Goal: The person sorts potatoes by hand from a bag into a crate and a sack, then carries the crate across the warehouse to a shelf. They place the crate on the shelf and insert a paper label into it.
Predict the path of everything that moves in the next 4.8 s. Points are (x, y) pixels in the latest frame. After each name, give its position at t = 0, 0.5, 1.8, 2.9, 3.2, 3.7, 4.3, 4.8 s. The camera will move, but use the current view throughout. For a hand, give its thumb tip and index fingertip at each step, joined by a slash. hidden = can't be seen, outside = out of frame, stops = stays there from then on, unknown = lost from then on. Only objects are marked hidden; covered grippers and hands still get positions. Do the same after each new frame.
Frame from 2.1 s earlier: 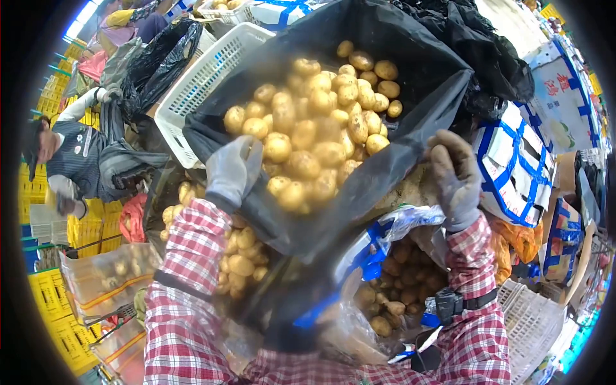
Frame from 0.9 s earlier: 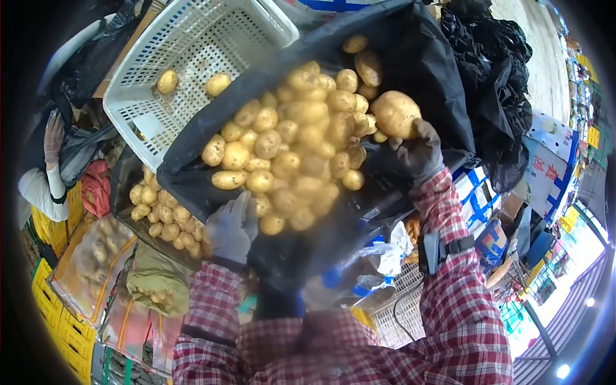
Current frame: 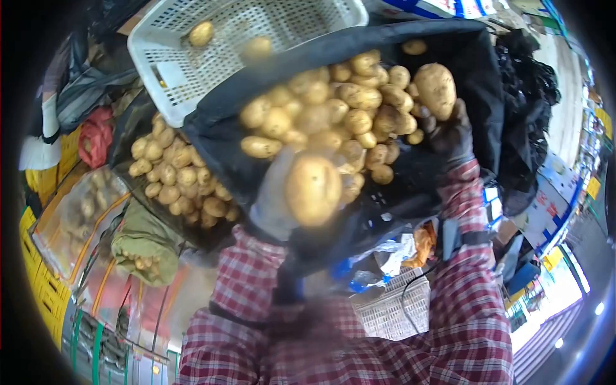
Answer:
large round potato: (313, 189) (240, 240) (180, 259) hidden hidden hidden hidden hidden
large oblong blemished potato: (435, 90) (334, 183) (251, 246) hidden hidden hidden hidden hidden
left hand: (281, 147)/(325, 151) (203, 204)/(245, 193) (235, 284)/(217, 240) (233, 155)/(197, 146) stops
right hand: (428, 110)/(433, 94) (358, 219)/(349, 159) (264, 280)/(245, 239) (316, 141)/(307, 113) (382, 100)/(378, 82) (332, 158)/(333, 138) (329, 121)/(332, 94) (261, 155)/(255, 143)

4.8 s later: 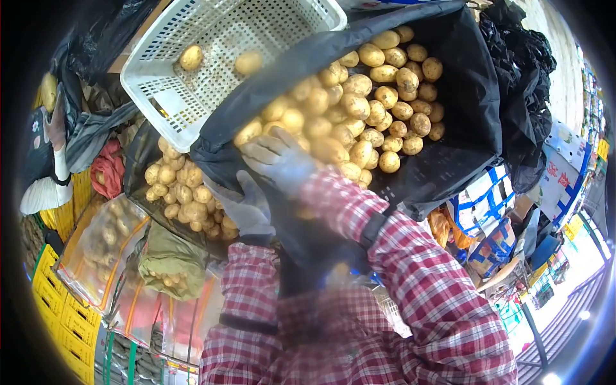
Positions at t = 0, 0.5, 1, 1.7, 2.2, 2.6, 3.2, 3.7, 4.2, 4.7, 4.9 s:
left hand: (240, 175)/(207, 173) (241, 175)/(207, 170) (241, 176)/(206, 171) (241, 175)/(203, 170) (242, 180)/(210, 173) (316, 231)/(309, 225) (333, 260)/(330, 254) (328, 270)/(333, 271) (261, 253)/(260, 254) (314, 106)/(317, 82) (305, 85)/(313, 67)
right hand: (266, 170)/(259, 160) (340, 125)/(344, 101) (399, 169)/(405, 143) (374, 124)/(387, 105) (357, 260)/(361, 241) (371, 278)/(372, 270) (377, 252)/(385, 248) (371, 262)/(377, 258) (372, 283)/(381, 278) (329, 259)/(330, 253) (329, 257)/(331, 251)

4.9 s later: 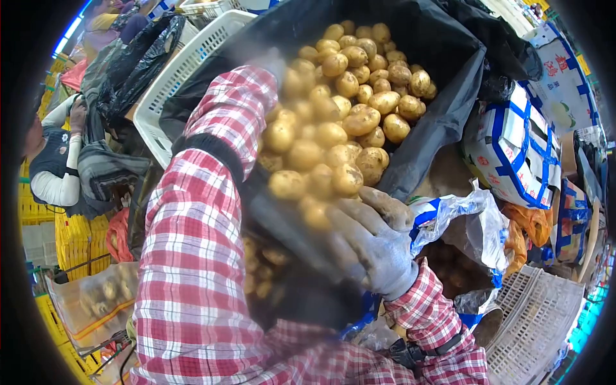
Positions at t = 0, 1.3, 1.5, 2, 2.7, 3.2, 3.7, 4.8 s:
left hand: (272, 76)/(276, 63) outside unknown
right hand: (341, 240)/(336, 214) (383, 377)/(385, 350) (377, 382)/(383, 355) (418, 353)/(425, 336) (409, 365)/(420, 350) (411, 355)/(420, 340) (401, 348)/(406, 334) (449, 308)/(452, 295)

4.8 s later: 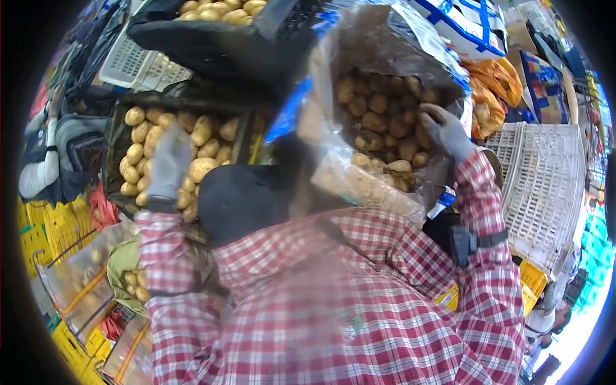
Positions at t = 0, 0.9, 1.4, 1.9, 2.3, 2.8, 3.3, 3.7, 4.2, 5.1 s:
long yellow potato: hidden (388, 102) (393, 169) (388, 182) (392, 174) (322, 140) hidden hidden hidden hidden
round dirty potato: hidden hidden hidden hidden hidden hidden hidden (345, 136) (337, 138) (337, 170)
oval dirty potato: hidden hidden hidden hidden hidden hidden hidden hidden (349, 152) (404, 167)
left hand: (191, 143)/(188, 129) (367, 103)/(364, 84) (393, 187)/(391, 142) (377, 164)/(380, 160) (374, 159)/(381, 133) (304, 149)/(298, 111) (368, 191)/(394, 167) (375, 173)/(386, 163) (382, 161)/(386, 153) (328, 141)/(357, 156)
right hand: (420, 118)/(419, 108) (386, 126)/(392, 89) (400, 198)/(414, 134) (387, 188)/(396, 149) (389, 202)/(410, 144) (414, 108)/(400, 108) (342, 148)/(333, 134) (345, 135)/(337, 136) (337, 143)/(330, 133) (411, 172)/(412, 137)

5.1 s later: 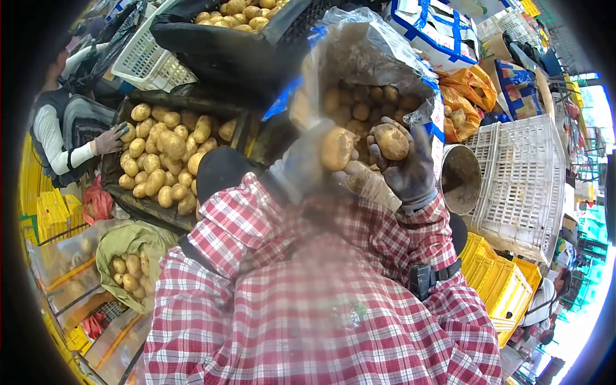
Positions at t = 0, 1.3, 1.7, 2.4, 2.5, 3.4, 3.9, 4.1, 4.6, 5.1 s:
round dirty potato: (336, 149) (325, 172) (181, 210) (109, 323) (181, 264) hidden hidden hidden hidden hidden
oval dirty potato: (391, 141) (346, 146) (160, 174) (76, 305) (149, 226) hidden hidden hidden hidden hidden
handful of small potatoes: hidden hidden hidden hidden hidden (383, 156) (375, 151) (372, 146) (495, 78) hidden
left hand: (329, 125)/(352, 138) (331, 141)/(338, 132) (128, 171)/(181, 155) (80, 325)/(75, 286) (128, 241)/(170, 206) (329, 149)/(321, 128) (323, 87)/(327, 92) (298, 96)/(317, 95) (386, 97)/(391, 102) unknown
right hand: (396, 142)/(395, 120) (350, 163)/(357, 122) (346, 144)/(340, 122) (363, 142)/(360, 128) (350, 162)/(343, 136) (382, 140)/(379, 114) (379, 144)/(371, 130) (376, 143)/(369, 129) (485, 86)/(431, 24) unknown

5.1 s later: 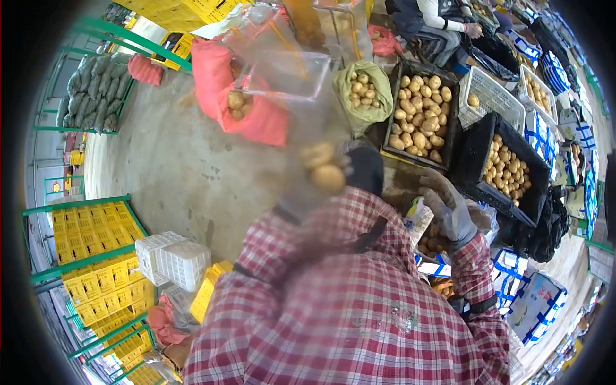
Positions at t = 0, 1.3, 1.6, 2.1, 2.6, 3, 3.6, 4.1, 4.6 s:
handful of small potatoes: (322, 167) (197, 93) (199, 89) (195, 94) (212, 55) (261, 53) (260, 61) (213, 65) (163, 51)
empty clear plastic bag with orange stripes: (289, 89) (289, 89) (289, 89) (289, 89) (289, 89) (318, 115) (291, 113) (278, 107) (225, 19)
metal bag-holder frame: (294, 91) (294, 91) (294, 91) (294, 91) (294, 91) (319, 93) (293, 81) (297, 86) (295, 90)
left hand: (300, 141)/(331, 147) (189, 84)/(209, 89) (191, 79)/(211, 84) (186, 88)/(205, 89) (206, 47)/(227, 55) (265, 45)/(274, 51) (264, 50)/(269, 63) (213, 49)/(224, 59) (160, 55)/(169, 41)
right hand: (428, 194)/(427, 172) (270, 52)/(275, 52) (278, 49)/(281, 51) (261, 42)/(258, 44) (363, 43)/(364, 47) (353, 51)/(346, 57) (317, 36)/(330, 27) (251, 89)/(262, 80) (145, 11)/(152, 5)

